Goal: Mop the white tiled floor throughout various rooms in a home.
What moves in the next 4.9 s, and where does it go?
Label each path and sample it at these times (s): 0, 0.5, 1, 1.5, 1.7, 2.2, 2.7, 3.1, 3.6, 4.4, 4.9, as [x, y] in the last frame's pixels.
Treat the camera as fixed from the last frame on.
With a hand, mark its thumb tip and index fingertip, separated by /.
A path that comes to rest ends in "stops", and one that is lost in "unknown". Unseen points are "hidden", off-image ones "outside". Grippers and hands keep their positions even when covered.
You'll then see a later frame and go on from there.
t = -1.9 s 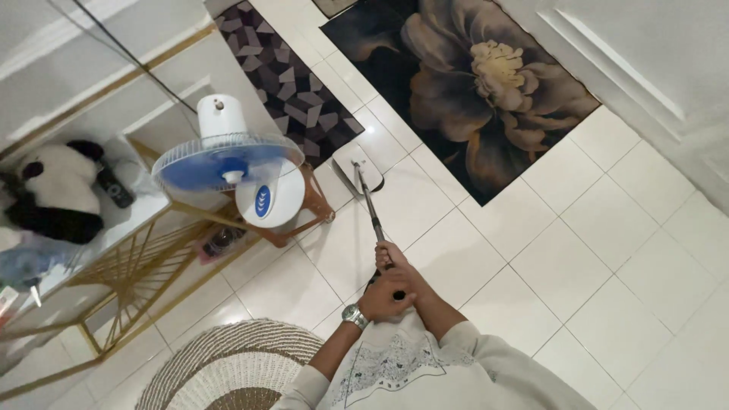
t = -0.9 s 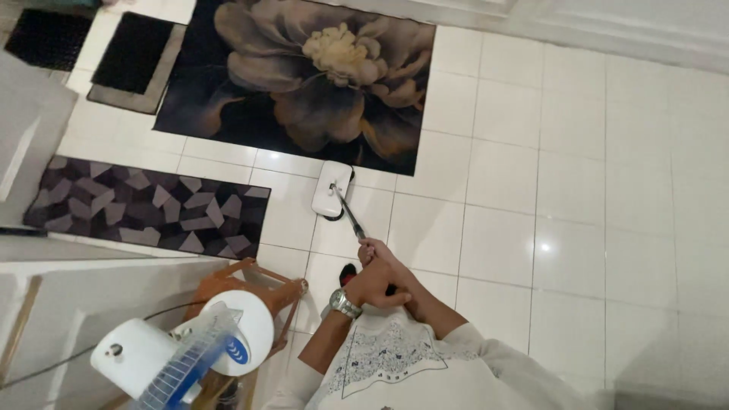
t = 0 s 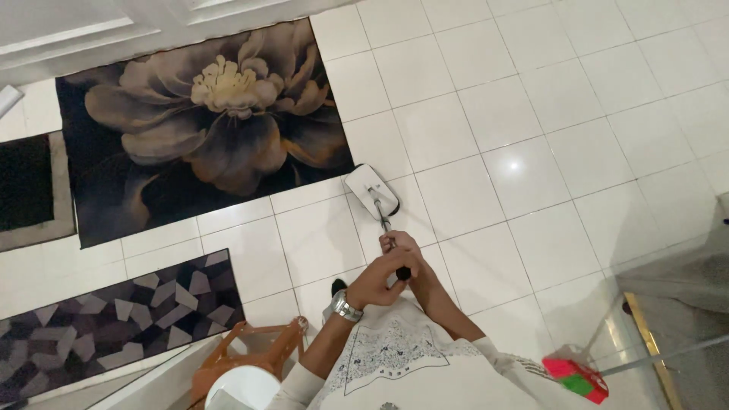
white flat-head sweeper mop with gray pole: [374, 194] [393, 153] [382, 110] [350, 46] [337, 22] outside outside outside outside outside outside
left hand: [401, 281]/[413, 273] [426, 230]/[429, 213] [418, 203]/[416, 186] [378, 138]/[378, 126] [370, 116]/[370, 103] [356, 31]/[349, 30] outside outside outside outside outside
right hand: [383, 233]/[388, 239] [391, 203]/[393, 209] [382, 184]/[384, 190] [358, 131]/[360, 133] [352, 111]/[354, 114] [336, 51]/[337, 56] [334, 9]/[339, 13] outside outside outside outside

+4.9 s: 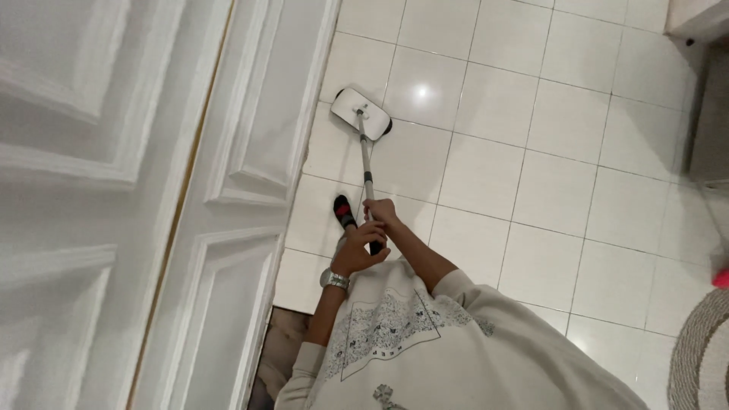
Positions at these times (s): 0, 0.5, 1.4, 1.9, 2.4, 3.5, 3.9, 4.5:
white flat-head sweeper mop with gray pole: [361, 116] [363, 32] outside outside outside outside outside outside
left hand: [388, 251]/[383, 246] [365, 154]/[363, 149] [408, 52]/[405, 48] outside outside outside outside outside
right hand: [364, 200]/[365, 210] [355, 123]/[356, 132] [393, 53]/[391, 55] outside/[403, 1] outside outside outside outside

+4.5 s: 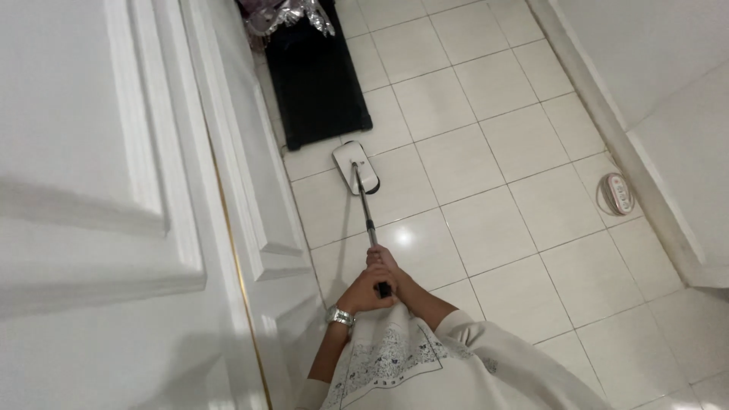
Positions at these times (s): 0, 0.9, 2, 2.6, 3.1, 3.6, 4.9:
white flat-head sweeper mop with gray pole: [355, 169] [414, 70] outside outside outside outside outside
left hand: [393, 300]/[392, 291] [413, 182]/[415, 172] [455, 44]/[453, 46] outside outside outside outside
right hand: [367, 246]/[379, 253] [399, 175]/[399, 182] [415, 79]/[418, 85] [409, 34]/[412, 36] outside outside outside

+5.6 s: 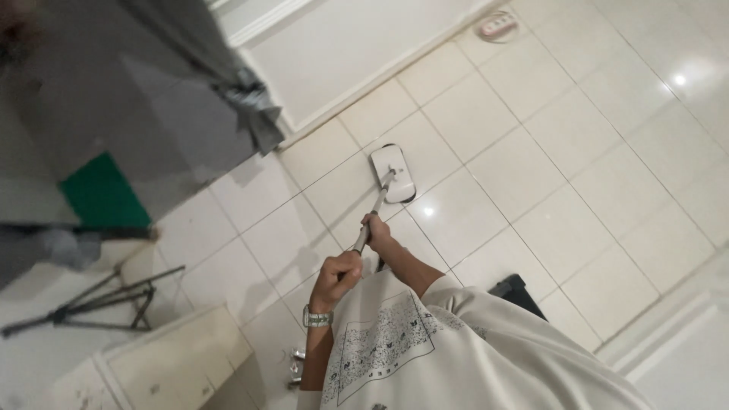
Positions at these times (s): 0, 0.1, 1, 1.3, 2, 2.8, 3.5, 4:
white flat-head sweeper mop with gray pole: [392, 174] [406, 163] [470, 53] [488, 17] outside outside outside outside
left hand: [360, 268]/[350, 282] [377, 268]/[368, 275] [385, 152]/[383, 148] [392, 77]/[389, 86] [464, 5]/[465, 13] outside outside outside
right hand: [363, 219]/[365, 221] [375, 214]/[376, 216] [400, 135]/[400, 139] [408, 89]/[407, 97] [472, 33]/[464, 39] outside outside outside

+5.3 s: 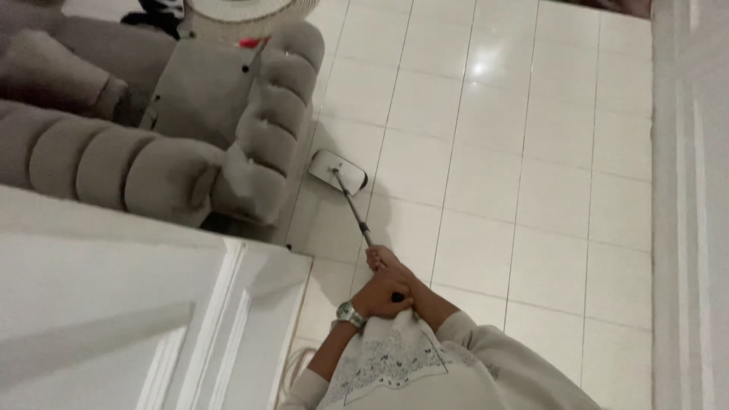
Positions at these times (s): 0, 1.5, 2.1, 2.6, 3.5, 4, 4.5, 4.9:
white flat-head sweeper mop with gray pole: [337, 173] outside outside outside outside outside outside outside
left hand: [411, 303]/[406, 301] [391, 56]/[382, 59] outside outside outside outside outside outside
right hand: [366, 247]/[376, 251] [357, 99]/[359, 98] outside outside outside outside outside outside

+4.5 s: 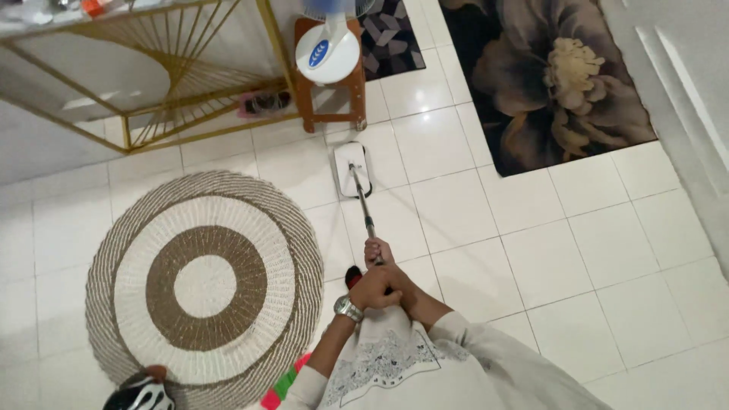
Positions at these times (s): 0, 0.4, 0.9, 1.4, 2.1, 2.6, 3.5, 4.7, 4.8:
white flat-head sweeper mop with gray pole: [353, 171] [380, 144] [398, 93] [417, 51] [459, 5] [500, 27] [590, 111] [692, 93] [700, 92]
left hand: [399, 295]/[397, 294] [377, 258]/[368, 261] [395, 204]/[389, 202] [436, 157]/[433, 152] [438, 77]/[439, 78] [471, 40]/[467, 47] [537, 64]/[540, 63] [630, 82]/[624, 87] [635, 84]/[627, 88]
right hand: [369, 236]/[377, 244] [361, 222]/[364, 226] [374, 183]/[373, 189] [403, 140]/[412, 147] [428, 80]/[426, 86] [451, 79]/[449, 84] [502, 125]/[500, 124] [575, 123]/[570, 127] [583, 123]/[578, 127]

